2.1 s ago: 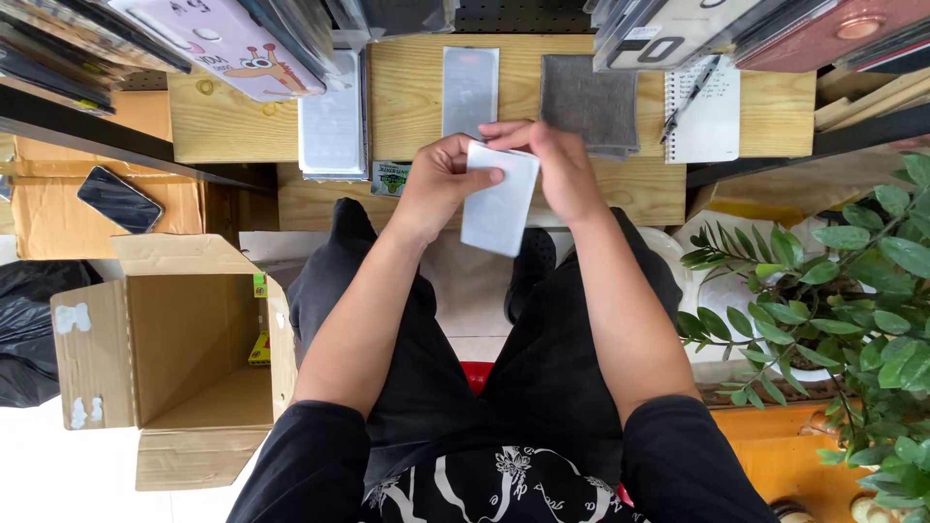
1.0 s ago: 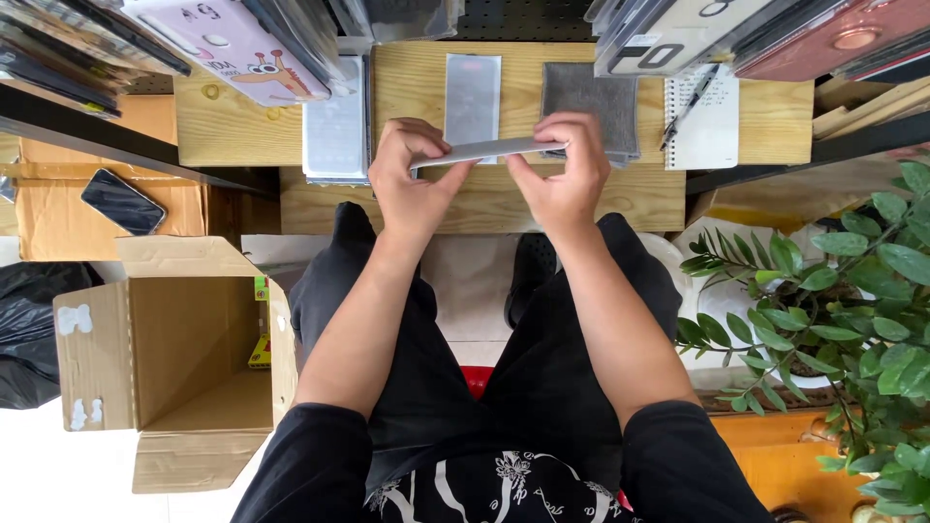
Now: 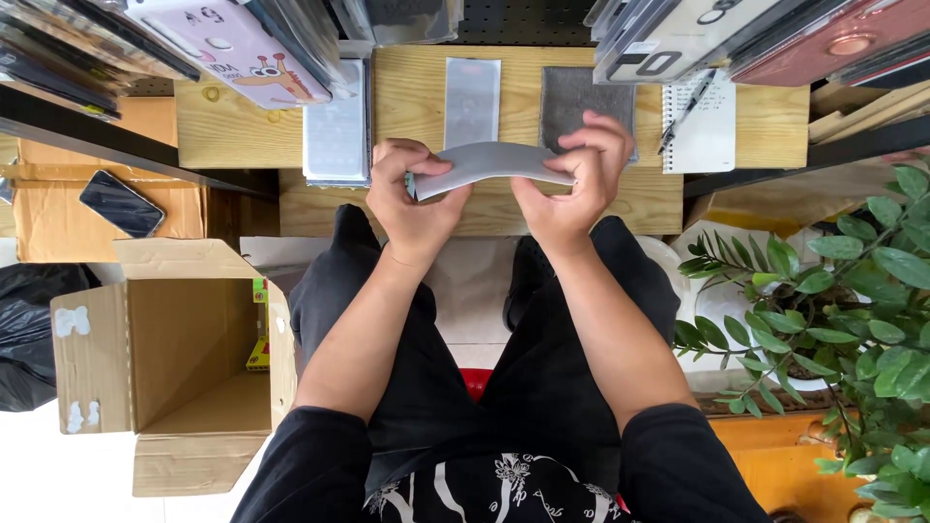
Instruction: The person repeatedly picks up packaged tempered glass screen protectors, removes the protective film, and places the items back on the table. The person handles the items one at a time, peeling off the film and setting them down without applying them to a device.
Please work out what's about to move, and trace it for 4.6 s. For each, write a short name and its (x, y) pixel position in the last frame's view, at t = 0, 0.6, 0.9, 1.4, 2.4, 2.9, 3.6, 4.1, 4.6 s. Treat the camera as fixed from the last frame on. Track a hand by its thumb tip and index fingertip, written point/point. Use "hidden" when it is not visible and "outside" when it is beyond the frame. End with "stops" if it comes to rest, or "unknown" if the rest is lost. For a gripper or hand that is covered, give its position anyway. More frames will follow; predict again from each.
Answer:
screen protector in white sleeve: (491, 163) (493, 142) (491, 143) (490, 135) (486, 148) (489, 151) (337, 135) (343, 116) (346, 106)
white protector sleeve: (472, 105) (472, 105) (472, 105) (472, 105) (472, 105) (472, 105) (472, 105) (472, 105) (445, 134)
left hand: (469, 160)/(427, 161) (441, 132)/(440, 112) (438, 134)/(454, 109) (431, 127)/(443, 98) (482, 155)/(473, 148) (482, 152)/(473, 139) (309, 130)/(291, 106) (367, 132)/(319, 108) (375, 146)/(326, 110)
right hand: (508, 151)/(553, 174) (542, 123)/(541, 124) (548, 121)/(533, 137) (549, 117)/(532, 130) (502, 151)/(510, 150) (505, 151)/(511, 145) (491, 160)/(492, 146) (485, 165)/(485, 154) (470, 175)/(470, 132)

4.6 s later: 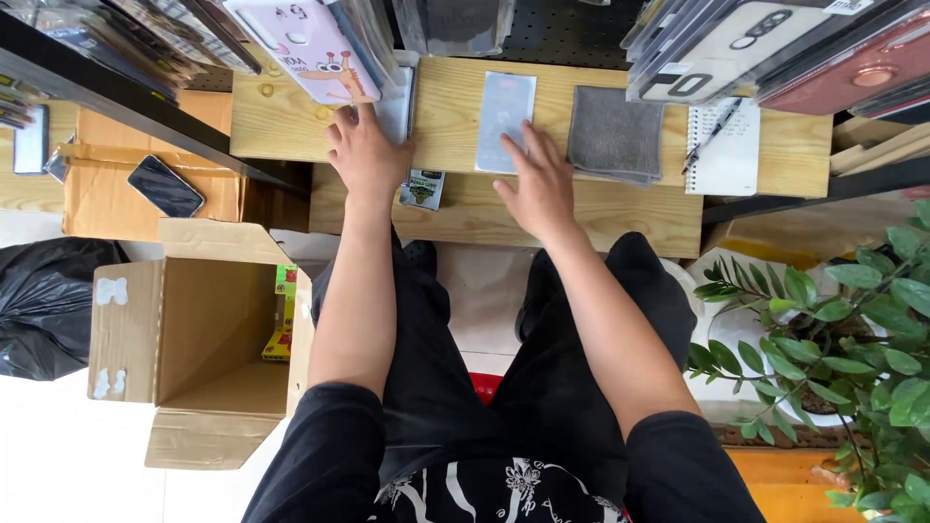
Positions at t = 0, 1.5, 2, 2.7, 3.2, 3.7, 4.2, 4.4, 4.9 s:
screen protector in white sleeve: (392, 109) (383, 139) stops
white protector sleeve: (504, 123) outside (559, 323) (550, 280) outside hidden hidden hidden hidden
tempered glass protector with printed film: hidden hidden hidden hidden hidden (472, 351) (525, 444) (528, 449) (584, 434)
screen protector in white sleeve: hidden (473, 260) (500, 216) (486, 108) (484, 143) stops
left hand: (413, 149)/(371, 112) (479, 251)/(494, 254) (497, 177)/(488, 176) (505, 135)/(492, 106) (468, 306)/(544, 290) (438, 393)/(530, 397) (490, 459)/(553, 450) (460, 451)/(558, 494) (481, 458)/(572, 488)
right hand: (501, 181)/(504, 140) (518, 327)/(537, 296) (547, 280)/(551, 274) (543, 287)/(543, 285) (527, 357)/(515, 353) (501, 446)/(495, 433) (582, 501)/(509, 393) (585, 466)/(519, 393) (701, 409)/(630, 353)

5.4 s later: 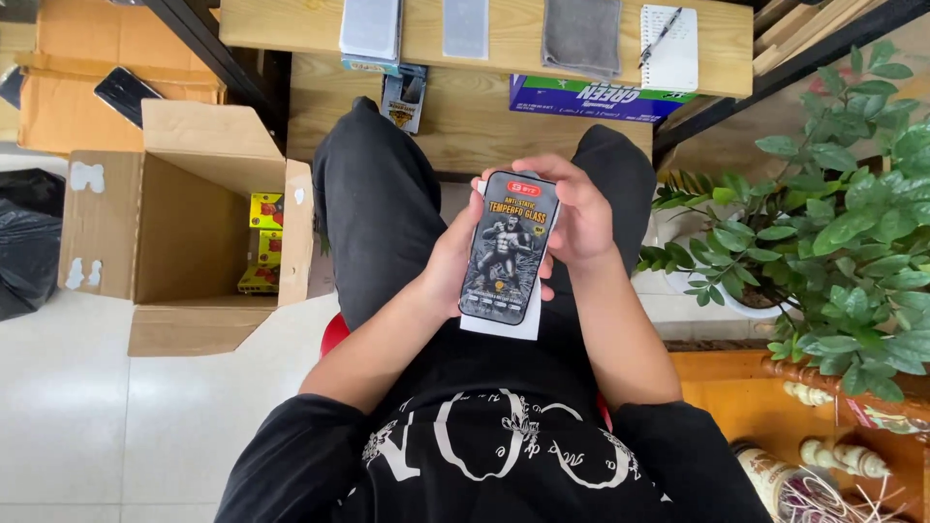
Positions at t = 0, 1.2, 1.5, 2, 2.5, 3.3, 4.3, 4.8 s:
white protector sleeve: (503, 317) (478, 244) (453, 223) (480, 244) (448, 222) (454, 223) (478, 238) (482, 255)
tempered glass protector with printed film: (509, 247) (479, 227) (458, 216) (480, 238) (455, 221) (459, 224) (476, 238) (488, 250)
left hand: (475, 185)/(552, 225) (447, 175)/(493, 141) (415, 168)/(461, 128) (449, 193)/(495, 152) (410, 169)/(455, 129) (412, 171)/(463, 136) (430, 185)/(492, 150) (447, 197)/(520, 171)
right hand: (573, 169)/(535, 148) (492, 268)/(482, 186) (474, 334)/(451, 269) (496, 255)/(494, 164) (454, 341)/(429, 269) (461, 359)/(427, 305) (503, 272)/(496, 191) (483, 278)/(458, 198)

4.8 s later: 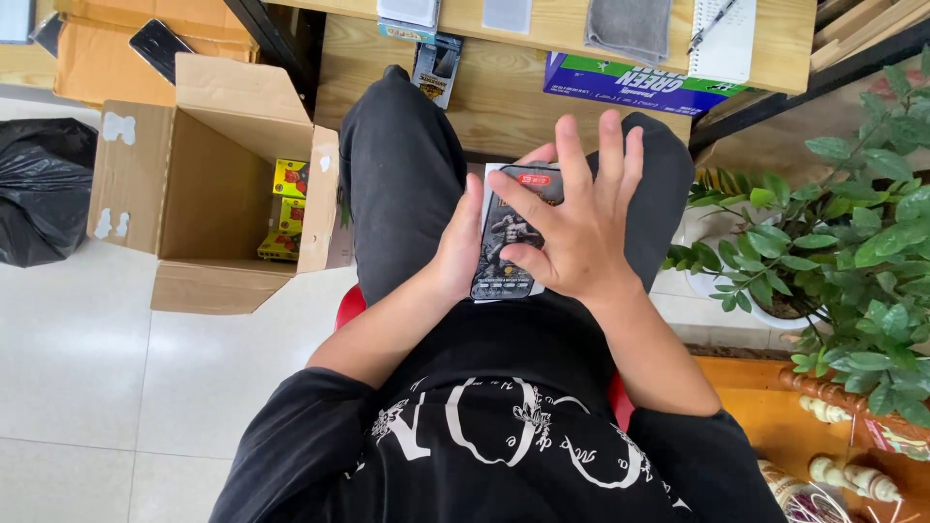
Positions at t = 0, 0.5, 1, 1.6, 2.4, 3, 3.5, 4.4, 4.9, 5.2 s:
white protector sleeve: (509, 237) (512, 229) (508, 223) (472, 188) (461, 187) (462, 197) (465, 189) (479, 215) (516, 237) (522, 234)
tempered glass protector with printed film: (514, 232) (512, 229) (506, 226) (471, 185) (462, 186) (467, 196) (462, 189) (493, 219) (527, 229) (538, 224)
left hand: (479, 174)/(555, 154) (494, 185)/(542, 155) (471, 162)/(527, 135) (430, 130)/(475, 95) (415, 135)/(443, 114) (422, 148)/(449, 127) (407, 137)/(447, 119) (456, 166)/(488, 134) (542, 238)/(548, 161) (556, 257)/(519, 147)
right hand: (507, 260)/(489, 176) (549, 247)/(542, 158) (550, 247)/(553, 152) (527, 292)/(507, 221) (513, 299)/(498, 243) (467, 308)/(453, 259) (515, 290)/(508, 239) (511, 309)/(483, 251) (563, 275)/(532, 203) (572, 244)/(549, 167)

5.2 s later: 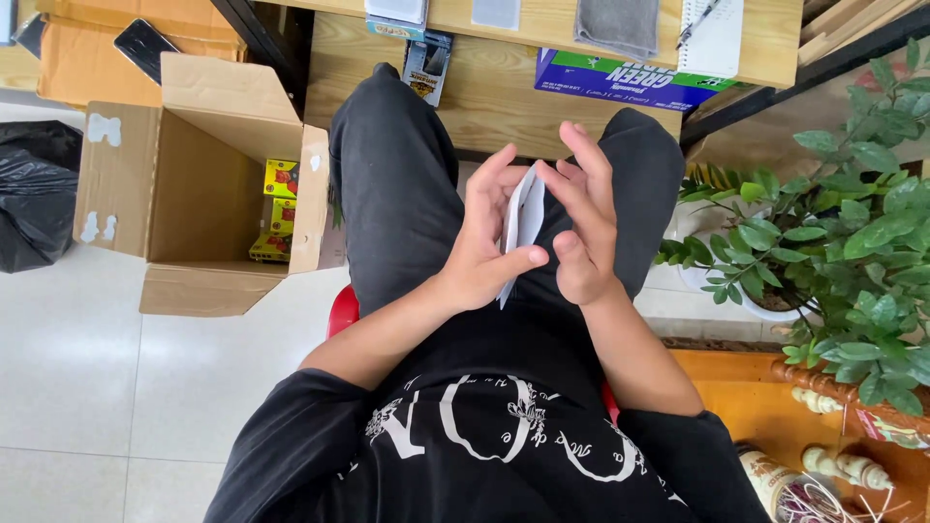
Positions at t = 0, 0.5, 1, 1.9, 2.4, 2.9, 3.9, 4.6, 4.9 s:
white protector sleeve: (513, 232) (511, 223) (506, 200) (459, 185) (462, 189) (464, 192) (470, 196) (481, 201) (480, 203)
tempered glass protector with printed film: (529, 222) (538, 216) (543, 218) (586, 216) (586, 209) (587, 208) (589, 217) (581, 204) (581, 201)
left hand: (547, 254)/(508, 145) (563, 261)/(527, 145) (512, 206)/(529, 149) (459, 168)/(466, 106) (466, 167)/(480, 111) (469, 166)/(484, 115) (475, 171)/(491, 122) (489, 178)/(504, 130) (489, 178)/(504, 130)
right hand: (563, 242)/(539, 165) (535, 247)/(552, 155) (591, 205)/(564, 144) (659, 181)/(591, 135) (652, 174)/(590, 133) (652, 176)/(587, 137) (665, 182)/(586, 140) (648, 188)/(590, 135) (638, 178)/(591, 132)

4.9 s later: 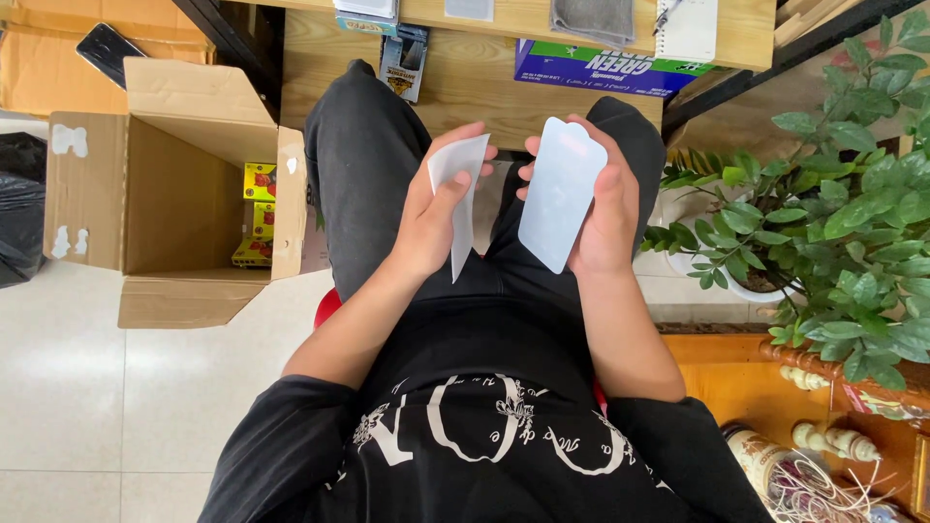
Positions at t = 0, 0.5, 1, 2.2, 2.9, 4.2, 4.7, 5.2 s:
white protector sleeve: (459, 200) (472, 202) (471, 215) (482, 216) (478, 157) (496, 191) (503, 190) (505, 278)
tempered glass protector with printed film: (561, 195) (592, 184) (594, 173) (511, 162) hidden hidden hidden hidden
left hand: (467, 175)/(481, 125) (485, 175)/(496, 133) (480, 194)/(521, 173) (500, 181)/(505, 174) (438, 133)/(429, 122) (485, 195)/(465, 180) (472, 201)/(465, 171) (473, 290)/(484, 256)
right hand: (616, 169)/(568, 123) (656, 139)/(592, 109) (671, 130)/(606, 90) (542, 154)/(575, 110) (511, 177)/(525, 177) (523, 194)/(546, 190) (546, 196)/(551, 179) (548, 296)/(547, 285)

